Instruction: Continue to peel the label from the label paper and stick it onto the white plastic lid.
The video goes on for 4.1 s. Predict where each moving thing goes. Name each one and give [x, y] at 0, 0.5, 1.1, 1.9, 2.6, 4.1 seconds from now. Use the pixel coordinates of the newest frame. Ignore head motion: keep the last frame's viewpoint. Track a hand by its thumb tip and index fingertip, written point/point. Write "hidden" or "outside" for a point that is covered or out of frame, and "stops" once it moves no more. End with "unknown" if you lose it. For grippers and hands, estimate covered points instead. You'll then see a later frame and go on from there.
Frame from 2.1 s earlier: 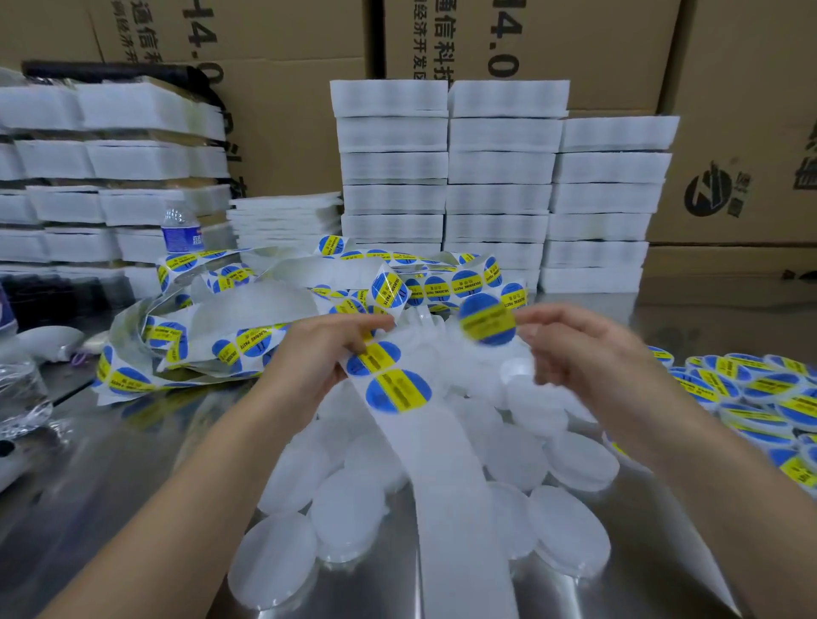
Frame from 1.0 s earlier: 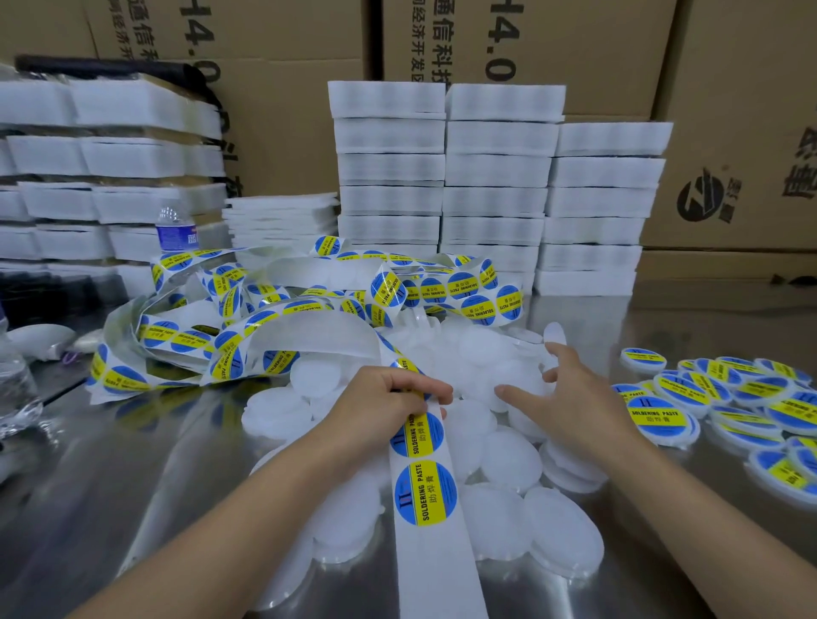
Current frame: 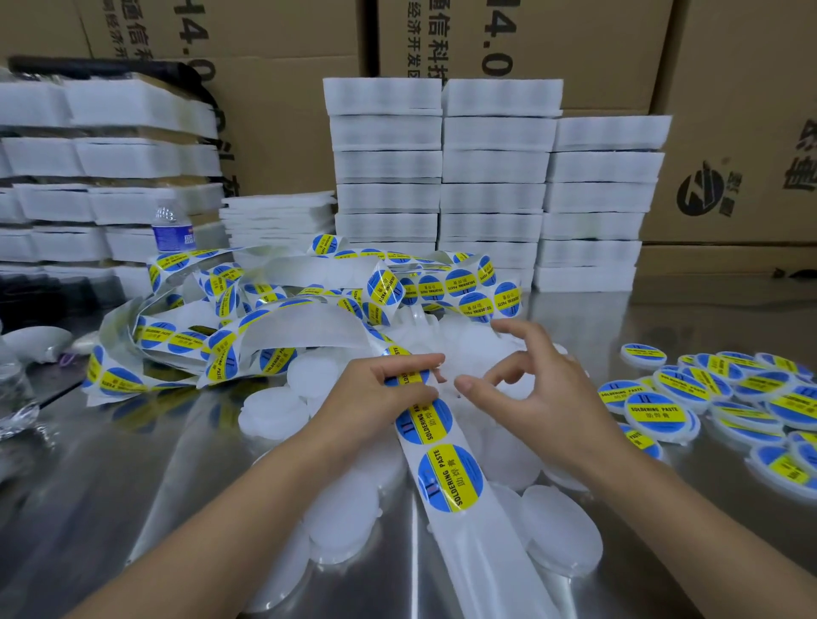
strip of label paper: [424, 421] [418, 431] [417, 431] [416, 431] [410, 429] [422, 473]
round blue and yellow label: [476, 308] [484, 319] [469, 358] [456, 364] [457, 366] [481, 407]
white plastic lid: [465, 369] [453, 365] [455, 366] [454, 366] [454, 367] [479, 407]
round blue and yellow label: [449, 479] [431, 500] [426, 504] [424, 502] [413, 504] [408, 556]
round blue and yellow label: [424, 420] [418, 431] [416, 431] [414, 431] [409, 429] [422, 475]
left hand: [438, 387]/[451, 355] [449, 375]/[455, 393] [451, 375]/[459, 394] [453, 374]/[456, 392] [449, 372]/[447, 396] [483, 426]/[473, 440]
right hand: [464, 385]/[485, 322] [568, 279]/[506, 323] [544, 302]/[488, 352] [527, 311]/[474, 356] [539, 304]/[480, 358] [467, 363]/[483, 404]

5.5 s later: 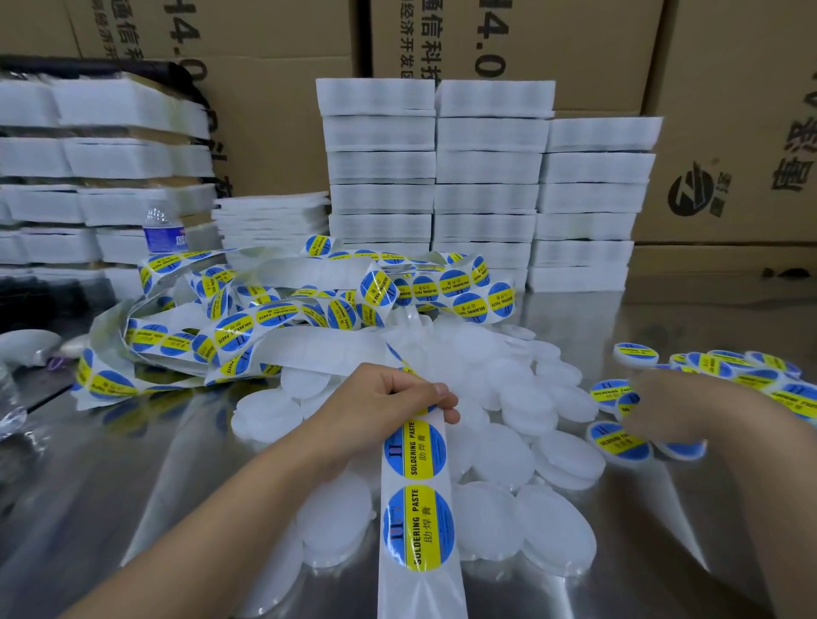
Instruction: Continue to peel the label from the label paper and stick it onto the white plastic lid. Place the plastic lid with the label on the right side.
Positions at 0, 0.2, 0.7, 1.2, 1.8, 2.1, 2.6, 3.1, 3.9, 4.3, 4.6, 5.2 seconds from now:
strip of label paper: [416, 449] [417, 451] [417, 447] [423, 428] [398, 398] [398, 398] [398, 407] [360, 417] [376, 428] [378, 431] [379, 432] [400, 429]
round blue and yellow label: [417, 527] [418, 529] [420, 525] [445, 494] [425, 450] [430, 443] [433, 460] [465, 398] hidden hidden hidden [490, 281]
white plastic lid: hidden hidden hidden hidden hidden hidden hidden [446, 450] [446, 450] [446, 450] [444, 451] [458, 387]
round blue and yellow label: [415, 449] [416, 451] [416, 447] [423, 427] [397, 397] [398, 396] [398, 406] [360, 419] [379, 446] [379, 449] [379, 452] [405, 466]
round blue and yellow label: hidden hidden hidden hidden hidden hidden hidden [347, 370] [373, 392] [374, 395] [375, 397] [395, 406]
left hand: [447, 383]/[464, 407] [448, 385]/[465, 408] [442, 386]/[465, 403] [435, 389]/[454, 371] [398, 367]/[418, 351] [399, 369]/[419, 356] [393, 356]/[402, 333] [343, 355]/[362, 310] [371, 375]/[407, 340] [372, 375]/[409, 346] [372, 377]/[412, 352] [414, 375]/[434, 371]
right hand: [636, 418]/[653, 426] [643, 441]/[641, 428] [654, 395]/[650, 381] [624, 325]/[619, 343] [427, 449]/[414, 417] [431, 434]/[423, 412] [432, 435]/[428, 433] [519, 307]/[492, 385] [429, 482]/[416, 367] [429, 471]/[429, 352] [419, 472]/[429, 351] [446, 416]/[469, 304]

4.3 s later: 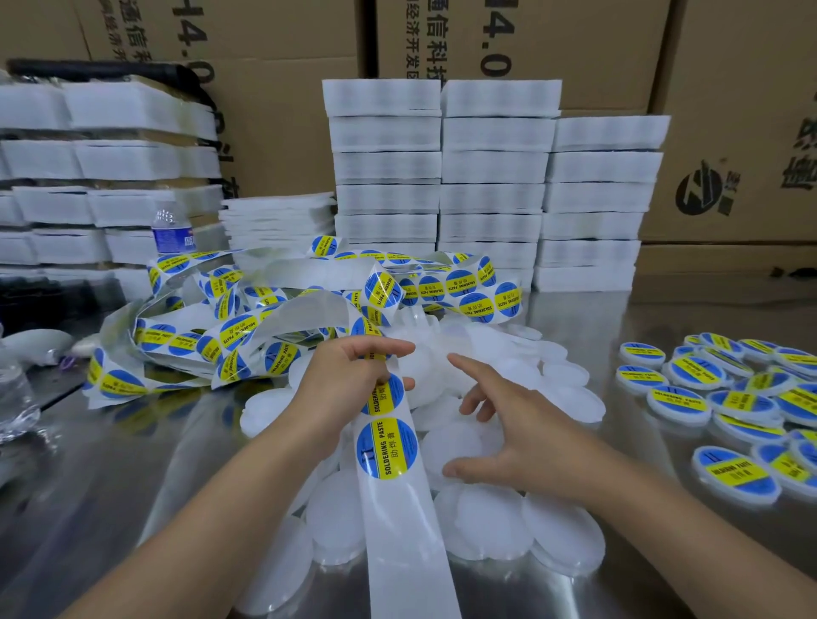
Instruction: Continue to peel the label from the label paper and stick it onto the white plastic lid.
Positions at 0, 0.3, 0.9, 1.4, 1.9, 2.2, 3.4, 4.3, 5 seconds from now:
strip of label paper: [386, 430] [387, 432] [408, 429] [418, 434] [417, 430] [419, 429] [416, 432] [441, 453] [428, 432]
round blue and yellow label: hidden hidden [499, 281] [491, 268] [468, 356] [462, 364] [457, 371] [486, 395] [473, 373]
white plastic lid: [453, 451] [452, 451] [467, 387] [460, 372] [459, 372] [460, 370] [457, 371] [486, 394] [474, 372]
round blue and yellow label: [387, 448] [387, 451] [413, 465] [424, 481] [425, 473] [426, 475] [422, 477] [446, 515] [434, 480]
round blue and yellow label: [382, 394] [383, 396] [403, 406] [415, 416] [415, 411] [416, 412] [414, 413] [440, 441] [427, 415]
left hand: [380, 375]/[416, 346] [380, 377]/[420, 351] [422, 375]/[442, 371] [447, 381]/[452, 392] [444, 372]/[448, 386] [444, 372]/[450, 389] [443, 375]/[451, 385] [480, 414]/[475, 427] [460, 384]/[464, 396]
right hand: [437, 470]/[437, 352] [428, 472]/[436, 351] [454, 416]/[478, 304] [455, 401]/[474, 299] [529, 305]/[482, 347] [522, 312]/[475, 351] [515, 328]/[488, 325] [465, 369]/[497, 409] [468, 360]/[462, 333]

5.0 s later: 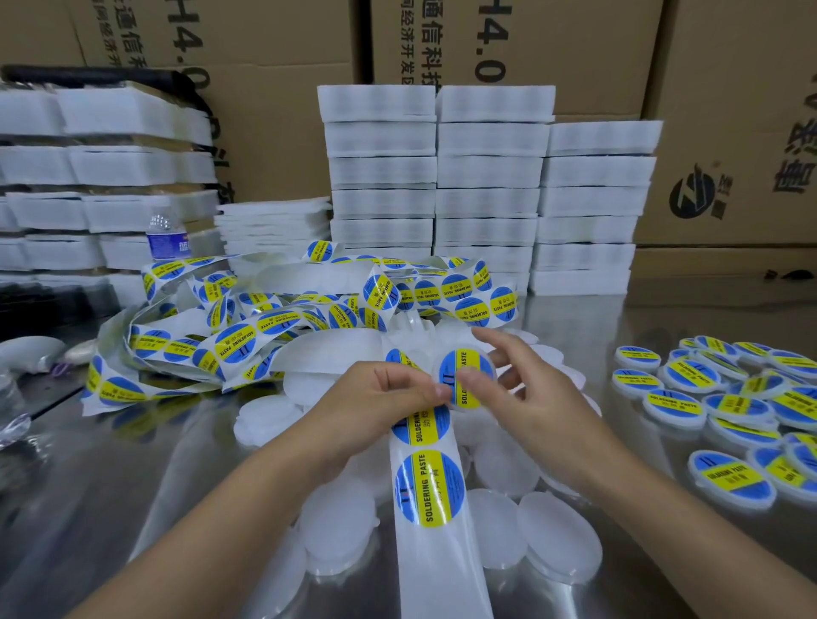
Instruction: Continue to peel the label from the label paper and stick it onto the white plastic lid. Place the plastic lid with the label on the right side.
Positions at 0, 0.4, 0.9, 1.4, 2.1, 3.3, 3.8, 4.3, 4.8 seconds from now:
strip of label paper: [423, 439] [427, 439] [421, 429] [416, 422] [423, 430] [411, 415] [412, 415] [409, 419] [414, 423]
round blue and yellow label: [467, 379] [486, 365] hidden hidden hidden hidden hidden hidden hidden
white plastic lid: [467, 379] [486, 365] [572, 371] [658, 378] stops
round blue and yellow label: [429, 488] [436, 491] [431, 477] [425, 454] [428, 456] [597, 334] [608, 322] [553, 325] [486, 328]
white plastic lid: hidden hidden [574, 408] [574, 408] [574, 408] [574, 408] [573, 385] [460, 401] [456, 381]
round blue and yellow label: [421, 422] [425, 422] [417, 411] [407, 397] [414, 405] [407, 402] [408, 401] [408, 406] [414, 413]
left hand: [454, 390]/[459, 403] [451, 372]/[468, 394] [435, 359]/[453, 381] [413, 370]/[435, 363] [418, 391]/[437, 373] [411, 382]/[431, 366] [409, 379]/[439, 365] [432, 396]/[447, 380] [450, 386]/[451, 402]
right hand: [462, 367]/[457, 338] [455, 398]/[477, 330] [645, 377]/[690, 329] [438, 434]/[429, 396] [435, 429]/[425, 422] [558, 417]/[579, 341] [553, 390]/[589, 329] [453, 397]/[452, 358] [487, 352]/[487, 334]

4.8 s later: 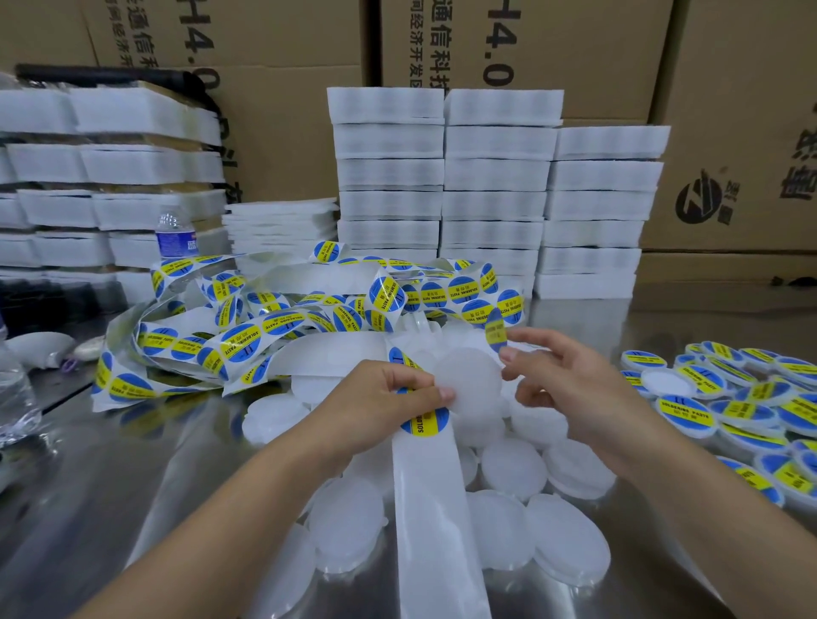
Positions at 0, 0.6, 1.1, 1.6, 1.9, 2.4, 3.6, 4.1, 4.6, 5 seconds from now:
strip of label paper: [423, 424] [414, 419] [413, 416] [412, 414] [410, 413] [409, 416] [439, 464] [438, 458] [429, 437] [431, 438]
round blue and yellow label: [495, 331] [472, 347] [457, 366] [455, 365] [452, 364] [451, 368] [493, 409] [493, 411] [485, 407] [488, 405]
white plastic lid: [467, 382] [458, 372] [457, 371] [455, 368] [451, 367] [451, 370] [493, 409] [493, 411] [486, 407] [489, 405]
round blue and yellow label: [423, 413] [414, 407] [413, 405] [412, 402] [410, 399] [409, 404] [440, 459] [439, 452] [429, 431] [433, 432]
left hand: [459, 387]/[460, 404] [447, 372]/[451, 388] [450, 369]/[454, 384] [447, 367]/[452, 382] [443, 365]/[447, 382] [438, 372]/[441, 390] [487, 426]/[496, 442] [487, 416]/[493, 438] [470, 389]/[474, 409] [473, 388]/[477, 412]
right hand: [496, 354]/[495, 336] [531, 329]/[492, 354] [514, 339]/[478, 371] [513, 339]/[474, 367] [514, 336]/[471, 363] [518, 328]/[499, 358] [468, 393]/[505, 417] [493, 352]/[529, 430] [481, 375]/[492, 404] [453, 431]/[453, 359]

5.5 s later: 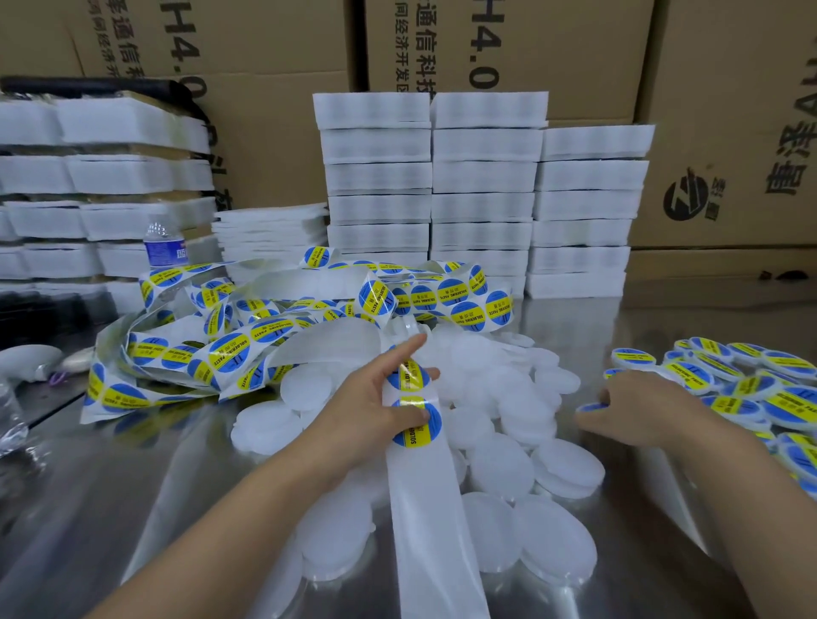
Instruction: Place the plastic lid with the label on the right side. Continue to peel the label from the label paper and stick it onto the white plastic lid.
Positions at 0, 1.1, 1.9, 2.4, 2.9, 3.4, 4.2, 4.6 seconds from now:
strip of label paper: [415, 425] [419, 428] [400, 405] [381, 368] [417, 411] [433, 452] [414, 490] [410, 485]
round blue and yellow label: [595, 408] [618, 416] stops
white plastic lid: [595, 411] [618, 419] stops
round blue and yellow label: [415, 422] [420, 439] [415, 467] [475, 481] [511, 332] [520, 314] hidden hidden
left hand: [424, 411]/[433, 332] [411, 373]/[438, 352] [395, 342]/[379, 300] [317, 319]/[293, 251] [388, 391]/[435, 341] [412, 426]/[466, 380] [405, 448]/[455, 449] [408, 436]/[451, 442]
right hand: [575, 403]/[615, 415] [430, 434]/[422, 411] [434, 453]/[433, 459] [506, 411]/[502, 450] [561, 296]/[540, 332] [512, 362]/[505, 327] [433, 440]/[453, 348] [436, 428]/[456, 340]

